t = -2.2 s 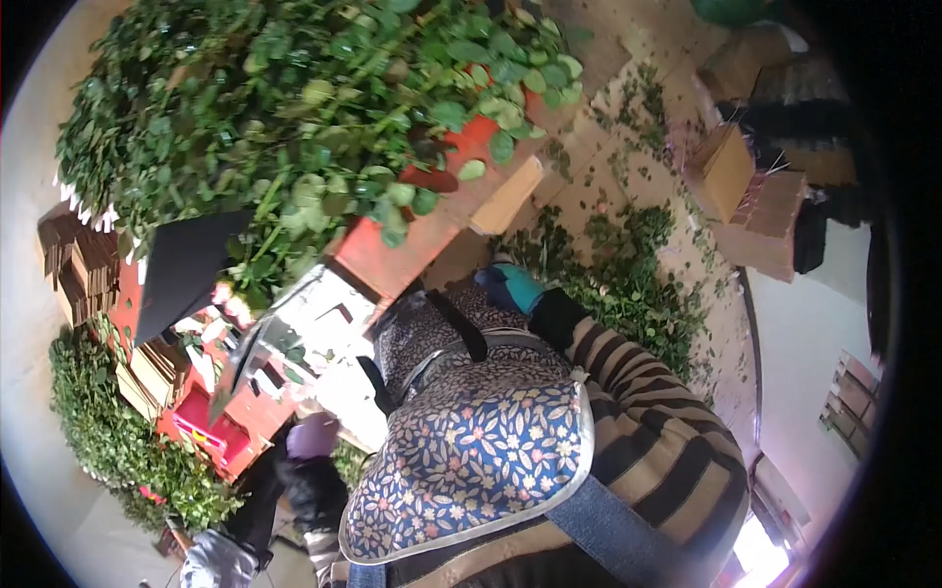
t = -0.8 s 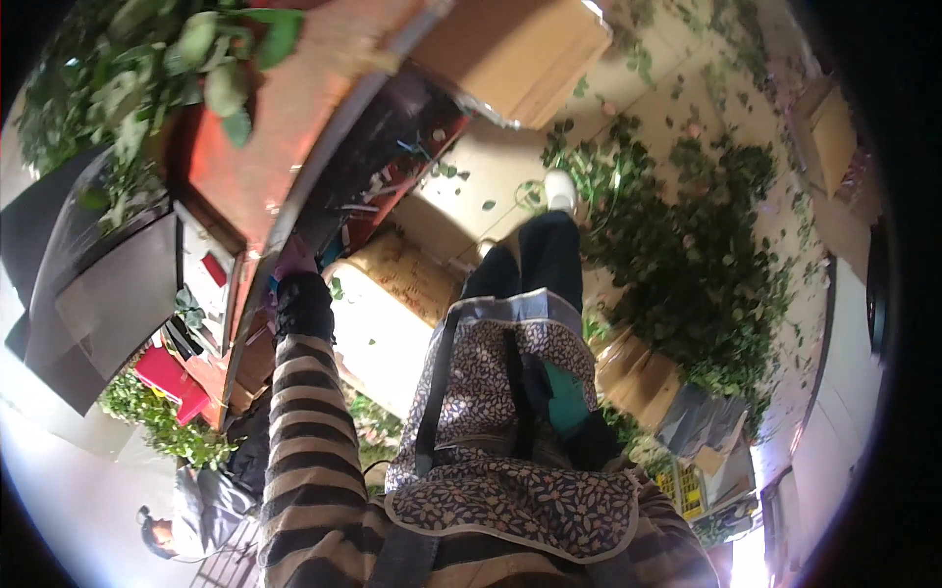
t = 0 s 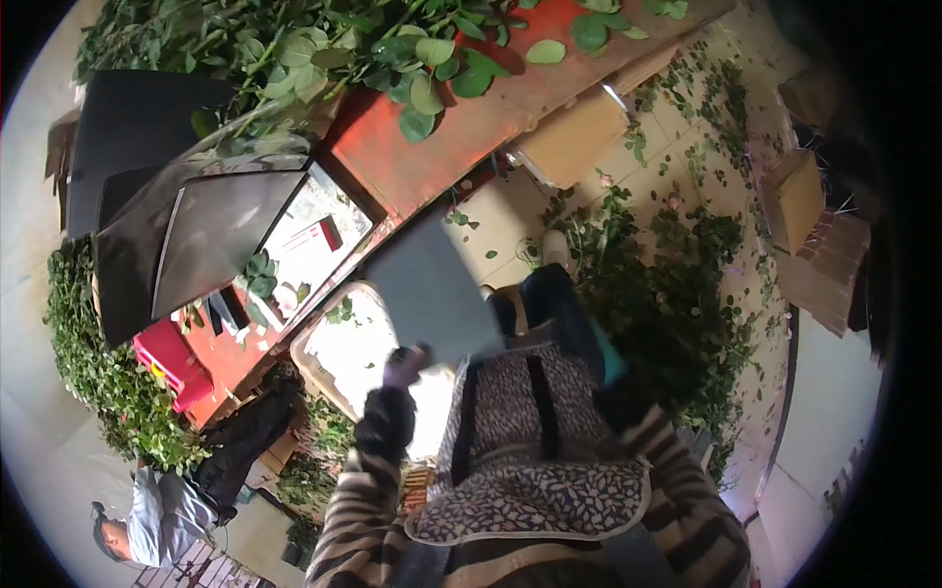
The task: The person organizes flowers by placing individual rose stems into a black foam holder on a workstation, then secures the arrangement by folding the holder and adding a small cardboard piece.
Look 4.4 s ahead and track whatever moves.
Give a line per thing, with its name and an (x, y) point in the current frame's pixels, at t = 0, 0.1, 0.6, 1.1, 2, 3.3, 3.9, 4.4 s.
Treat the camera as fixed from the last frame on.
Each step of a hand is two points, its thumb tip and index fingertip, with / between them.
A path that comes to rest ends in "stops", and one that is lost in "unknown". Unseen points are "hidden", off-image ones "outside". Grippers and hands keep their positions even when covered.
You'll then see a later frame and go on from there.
black corrugated wrapping sheet: (434, 291) (516, 299) (695, 214) hidden hidden (258, 133) (226, 130) (127, 166)
left hand: (421, 354)/(418, 347) (469, 397)/(459, 376) (586, 321)/(567, 245) (327, 561)/(155, 522) (35, 376)/(29, 340) (252, 261)/(259, 269) (152, 298)/(112, 305) (134, 335)/(141, 342)
right hand: (568, 329)/(555, 319) (580, 289)/(560, 287) (817, 223)/(805, 153) unknown

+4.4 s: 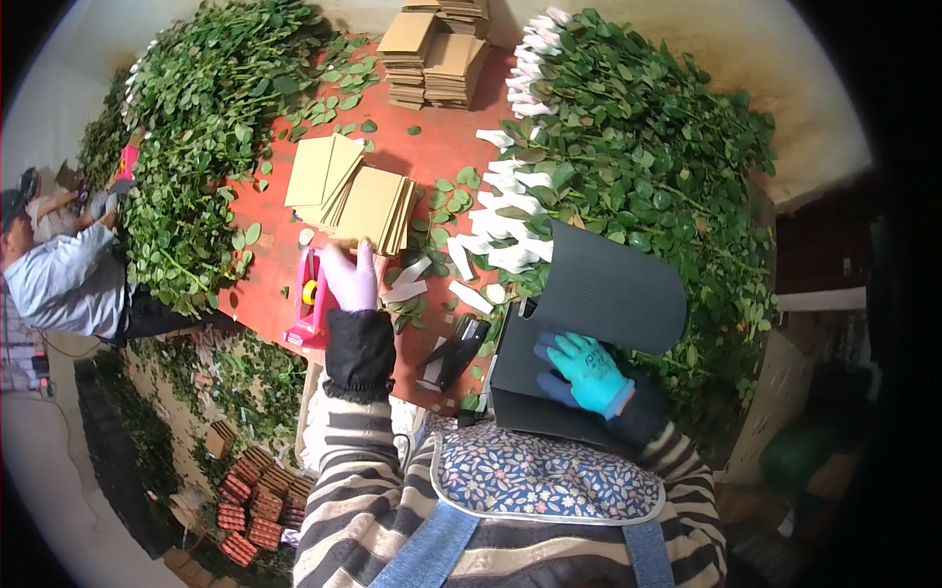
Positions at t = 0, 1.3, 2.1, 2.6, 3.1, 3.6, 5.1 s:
stack of brown cardboard pieces: (374, 209) (430, 208) (388, 248) (382, 255) stops
small brown cardboard piece: hidden hidden hidden (405, 240) (535, 354) (546, 347) (535, 348)
left hand: (365, 239)/(352, 241) (403, 209)/(415, 217) (398, 288)/(368, 259) (440, 292)/(434, 272) (477, 339)/(485, 331) (498, 348)/(491, 333) (511, 359)/(490, 337)
right hand: (545, 385)/(540, 352) (452, 182)/(450, 197) (421, 221)/(430, 215) (433, 214)/(436, 211) (582, 357)/(585, 336) (547, 349)/(555, 353) (547, 389)/(540, 353)

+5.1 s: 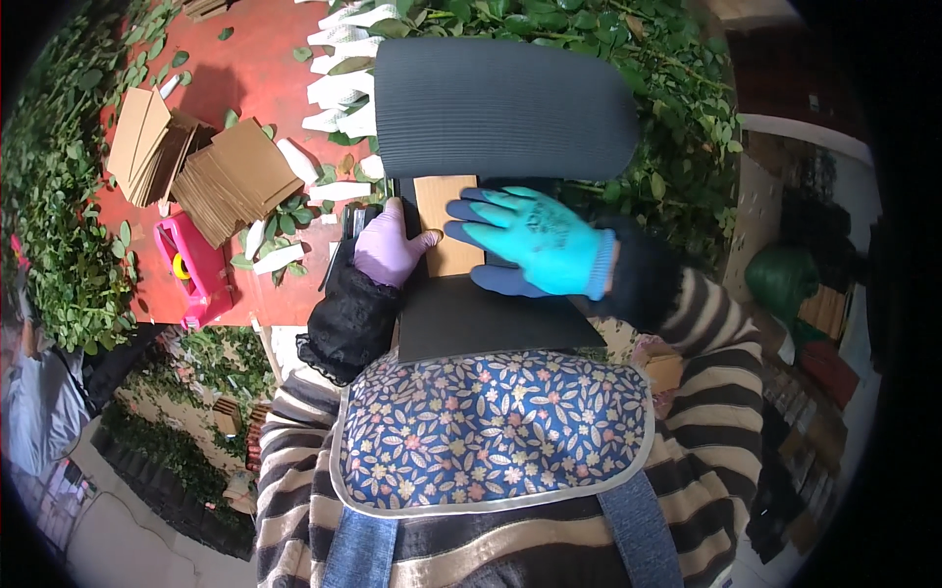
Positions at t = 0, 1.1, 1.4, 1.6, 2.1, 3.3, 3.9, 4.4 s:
black corrugated wrapping sheet: (493, 176) (493, 176) (493, 176) (493, 176) (493, 176) (493, 176) (493, 212) (474, 214)
small brown cardboard piece: (447, 225) (420, 244) (455, 257) stops
left hand: (435, 235)/(402, 216) (425, 237)/(408, 232) (430, 239)/(417, 194) (429, 246)/(423, 196) (430, 248)/(430, 193) (421, 273)/(417, 219) (429, 269)/(425, 208) (428, 269)/(427, 215)
right hand: (485, 269)/(460, 225) (471, 273)/(463, 213) (462, 264)/(455, 206) (461, 262)/(451, 208) (621, 168)/(619, 146) (542, 69)/(516, 22) (463, 184)/(447, 185) (465, 166)/(451, 174)

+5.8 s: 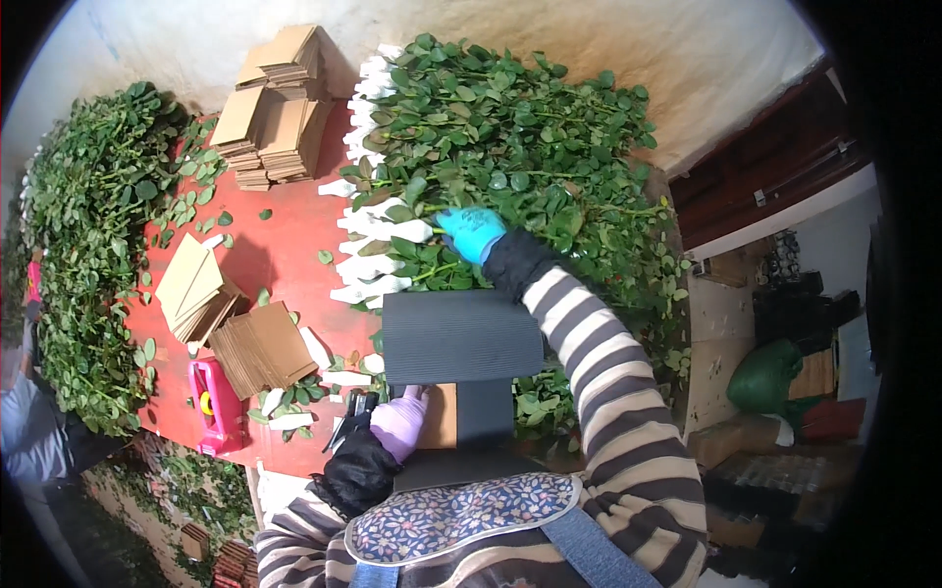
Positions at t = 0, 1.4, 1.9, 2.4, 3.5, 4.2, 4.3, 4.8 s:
bunch of roses with white net sleeves: (471, 231) (666, 192) (805, 300) (480, 412) (465, 417) (510, 421) stops
single long-stemmed rose: hidden hidden hidden hidden hidden (657, 361) (599, 370) (463, 393)
left hand: (426, 403)/(422, 386) (423, 422)/(420, 395) (416, 418)/(418, 377) (433, 393)/(432, 365) (415, 430)/(415, 403) (413, 418)/(425, 396) (410, 418)/(419, 395) (419, 422)/(423, 405)
right hand: (447, 234)/(445, 222) (706, 173)/(688, 157) (819, 309)/(829, 286) (490, 414)/(487, 409) (476, 411)/(469, 403) (626, 361)/(626, 332) (596, 369)/(593, 340) (453, 392)/(450, 381)

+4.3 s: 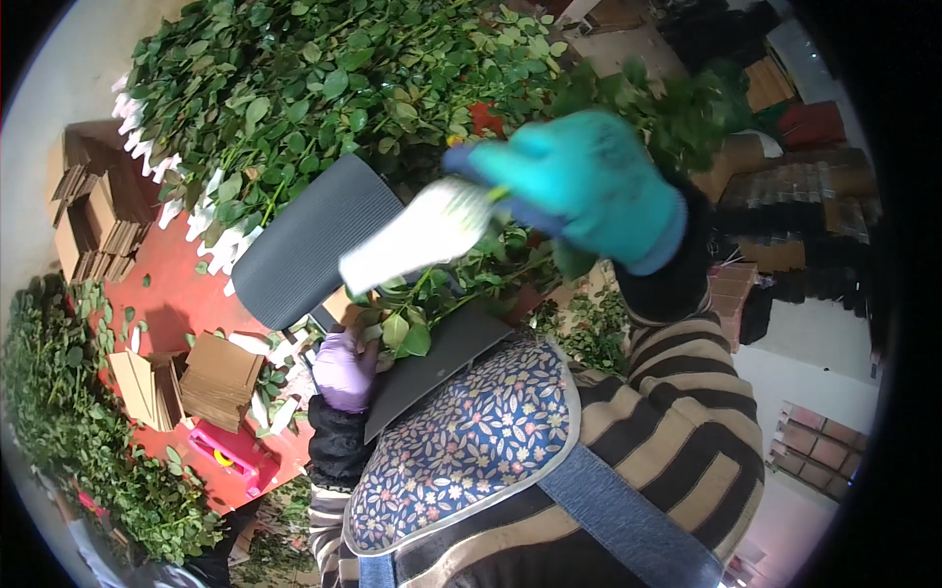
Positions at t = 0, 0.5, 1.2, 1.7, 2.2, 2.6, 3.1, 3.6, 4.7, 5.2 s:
single long-stemmed rose: (500, 194) (404, 285) (421, 277) (421, 277) (421, 277) hidden hidden hidden hidden hidden
bunch of roses with white net sleeves: hidden hidden hidden hidden (323, 93) outside (231, 10) (220, 59) (200, 359) (402, 259)
left hand: (370, 344)/(362, 317) (378, 345)/(369, 325) (380, 360)/(372, 327) (386, 362)/(384, 332) (393, 364)/(386, 322) (392, 357)/(389, 319) (394, 357)/(388, 322) (406, 360)/(398, 321) (391, 341)/(387, 306) (389, 332)/(384, 307)
right hand: (498, 195)/(464, 160) (393, 290)/(383, 281) (411, 190)/(397, 183) (378, 162)/(347, 152) (359, 85)/(348, 83) outside (309, 6)/(294, 1) (310, 50)/(294, 45) (451, 116)/(398, 102) (449, 197)/(428, 186)

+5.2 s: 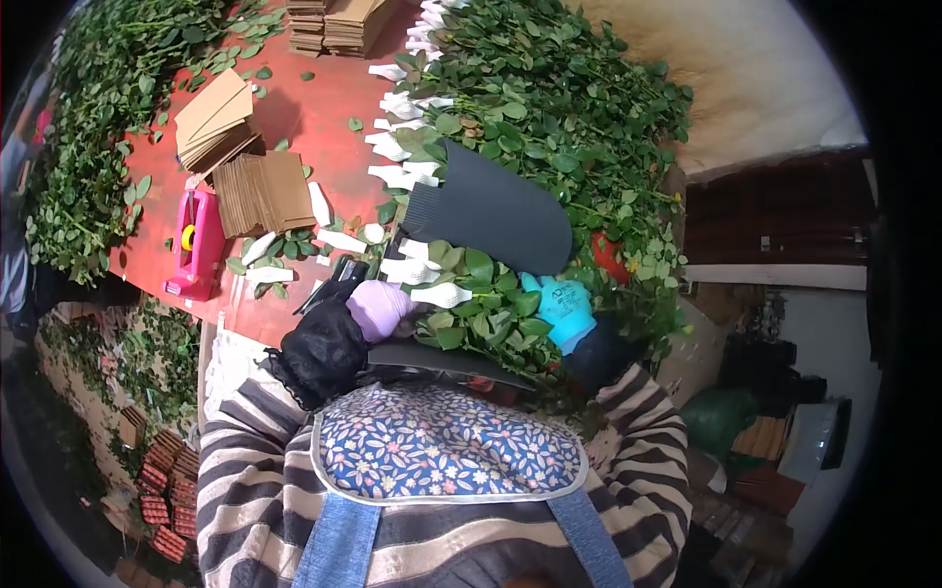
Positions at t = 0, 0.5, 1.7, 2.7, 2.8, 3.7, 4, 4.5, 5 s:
single rose with white net sleeve: hidden hidden (661, 234) (553, 193) stops
single pink rose: hidden hidden hidden (790, 364) (643, 310) (468, 287) (463, 291) (462, 284) (461, 282)
white net bud sleeve: hidden hidden hidden hidden (640, 289) (426, 266) (427, 274) (350, 280) (345, 298)
left hand: (413, 326)/(427, 307) (433, 292)/(437, 298) (434, 284)/(424, 310) (424, 298)/(446, 266) (421, 314)/(439, 283) (381, 277)/(384, 260) (414, 270)/(414, 262) (338, 260)/(344, 261) (352, 243)/(354, 247)
right hand: (532, 295)/(526, 275) (530, 297)/(531, 291) (679, 276)/(680, 248) (808, 393)/(808, 342) (632, 313)/(639, 295) (464, 292)/(464, 276) (465, 298)/(458, 276) (464, 294)/(465, 271) (464, 290)/(465, 269)

